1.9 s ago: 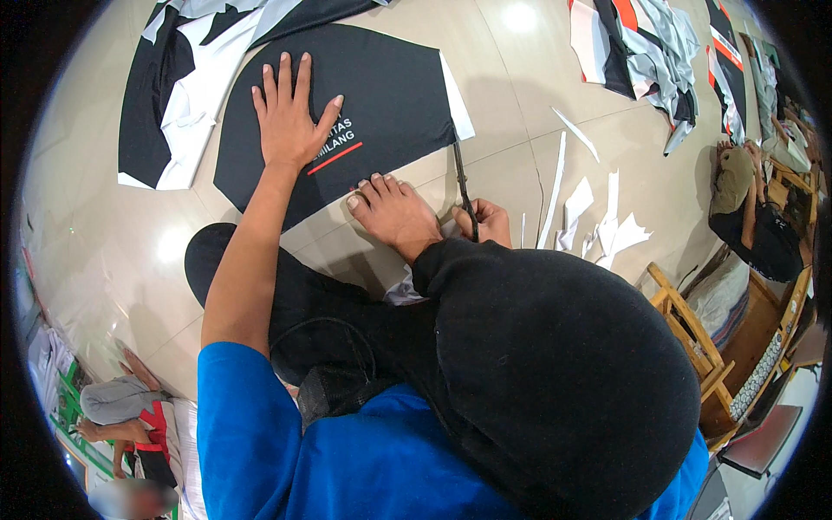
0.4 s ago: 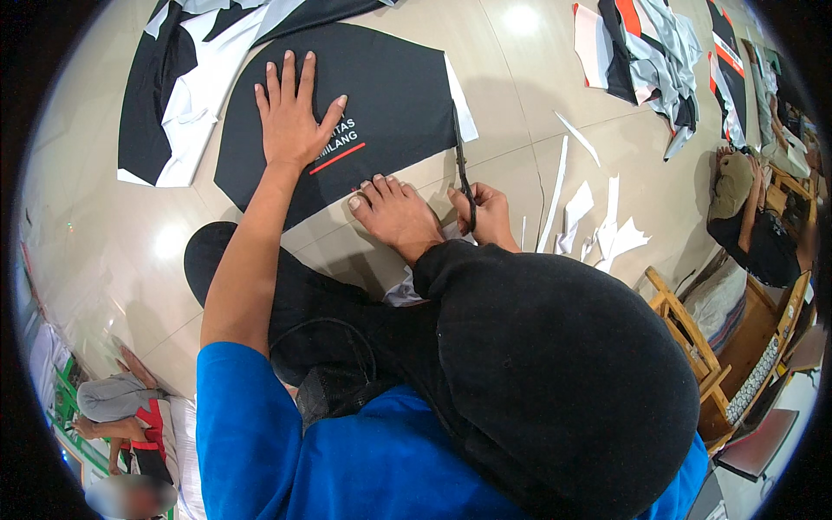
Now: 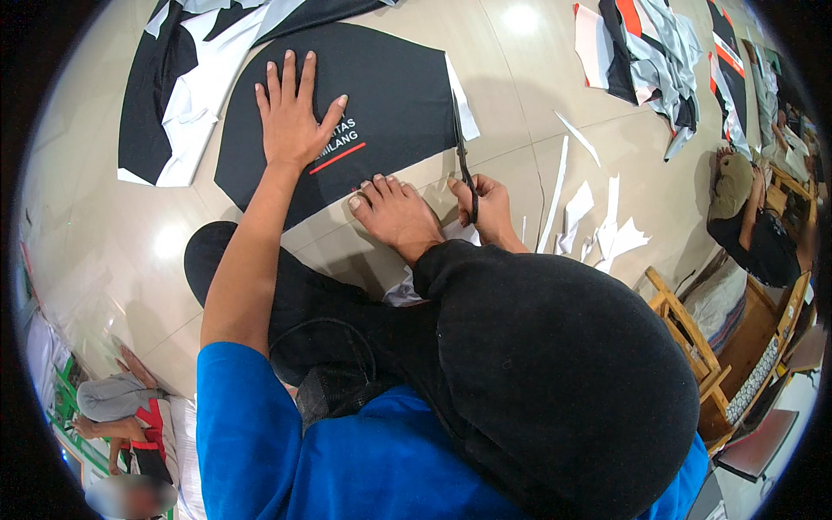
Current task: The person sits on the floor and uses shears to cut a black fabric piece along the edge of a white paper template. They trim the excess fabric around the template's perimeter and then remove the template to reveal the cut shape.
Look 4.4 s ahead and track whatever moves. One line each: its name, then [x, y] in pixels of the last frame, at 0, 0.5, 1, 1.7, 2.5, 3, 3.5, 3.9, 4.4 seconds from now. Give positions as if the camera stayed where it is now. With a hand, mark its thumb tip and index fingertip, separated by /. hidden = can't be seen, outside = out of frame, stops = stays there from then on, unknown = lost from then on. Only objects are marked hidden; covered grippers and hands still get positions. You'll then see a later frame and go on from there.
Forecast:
black shears: [464, 161] [463, 160] [461, 150] [459, 142] [455, 134] [455, 123] [453, 115] [497, 167] hidden
white offcut strip: [465, 107] [465, 107] [465, 107] [465, 107] [465, 107] [465, 107] [465, 107] [481, 160] hidden
right hand: [444, 174]/[453, 189] [440, 168]/[449, 184] [436, 166]/[447, 181] [443, 157]/[453, 173] [439, 149]/[451, 165] [438, 141]/[455, 156] [437, 132]/[454, 150] [442, 189]/[453, 192] [367, 206]/[362, 189]

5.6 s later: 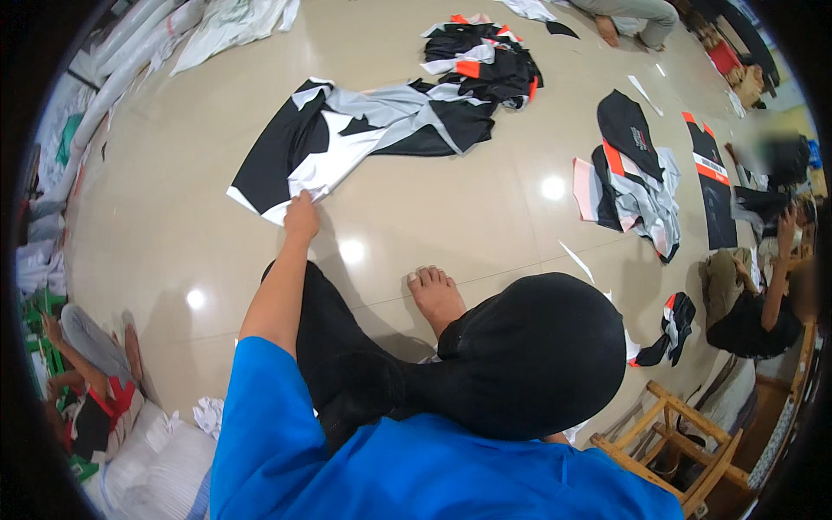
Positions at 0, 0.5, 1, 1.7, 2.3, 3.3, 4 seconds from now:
white fabric sheet with black panel: [293, 153] [379, 248] [382, 249] [389, 240] [374, 224] [381, 236] [365, 239]
grey, black and orange fabric piece: [410, 114] [410, 114] [410, 114] [419, 128] [496, 42] [539, 23] [438, 130]
left hand: [319, 205]/[315, 195] [435, 246]/[426, 237] [430, 241]/[416, 227] [375, 208]/[341, 181] [372, 212]/[343, 185] [356, 213]/[340, 210] [314, 221]/[295, 219]
right hand: [423, 290]/[419, 274] [462, 286]/[467, 275] [464, 279]/[475, 269] [465, 166]/[453, 121] [518, 38]/[545, 35] [481, 188]/[500, 181] [430, 178]/[425, 154]

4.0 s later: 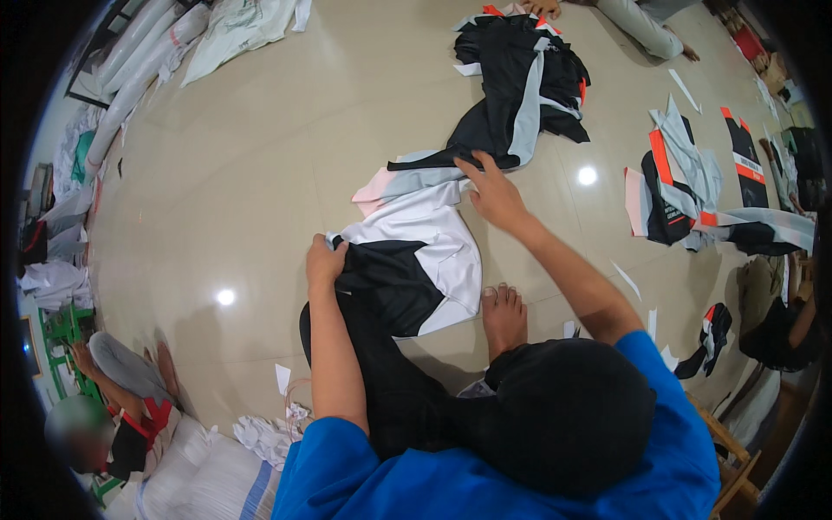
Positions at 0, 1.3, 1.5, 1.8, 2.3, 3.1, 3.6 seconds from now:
white fabric sheet with black panel: [406, 266] [388, 181] [396, 178] [394, 183] stops
grey, black and orange fabric piece: [478, 143] [538, 121] stops
left hand: [347, 242]/[325, 239] [331, 206]/[306, 210] [337, 221]/[318, 223] [330, 224]/[314, 223] [326, 226]/[309, 230] [315, 236]/[304, 237] [315, 245]/[303, 242]
right hand: [471, 195]/[464, 169] [456, 172]/[478, 151] [467, 200]/[486, 188] [470, 207]/[482, 202] [477, 210]/[487, 207] [485, 214]/[496, 209] [485, 215]/[496, 208]

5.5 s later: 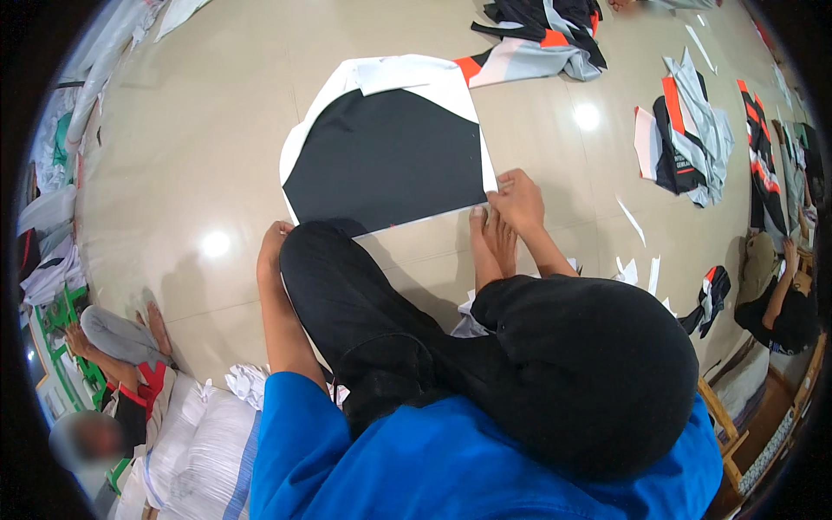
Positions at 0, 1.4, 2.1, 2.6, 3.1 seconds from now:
white fabric sheet with black panel: [387, 149] [391, 132] [391, 125] stops
left hand: [301, 231]/[295, 229] [304, 67]/[295, 68] [359, 84]/[341, 63] [447, 113]/[438, 77] [461, 130]/[450, 91]
right hand: [493, 194]/[506, 183] [429, 8]/[436, 1] [509, 35]/[510, 25] [507, 177]/[514, 163] [510, 181]/[517, 165]

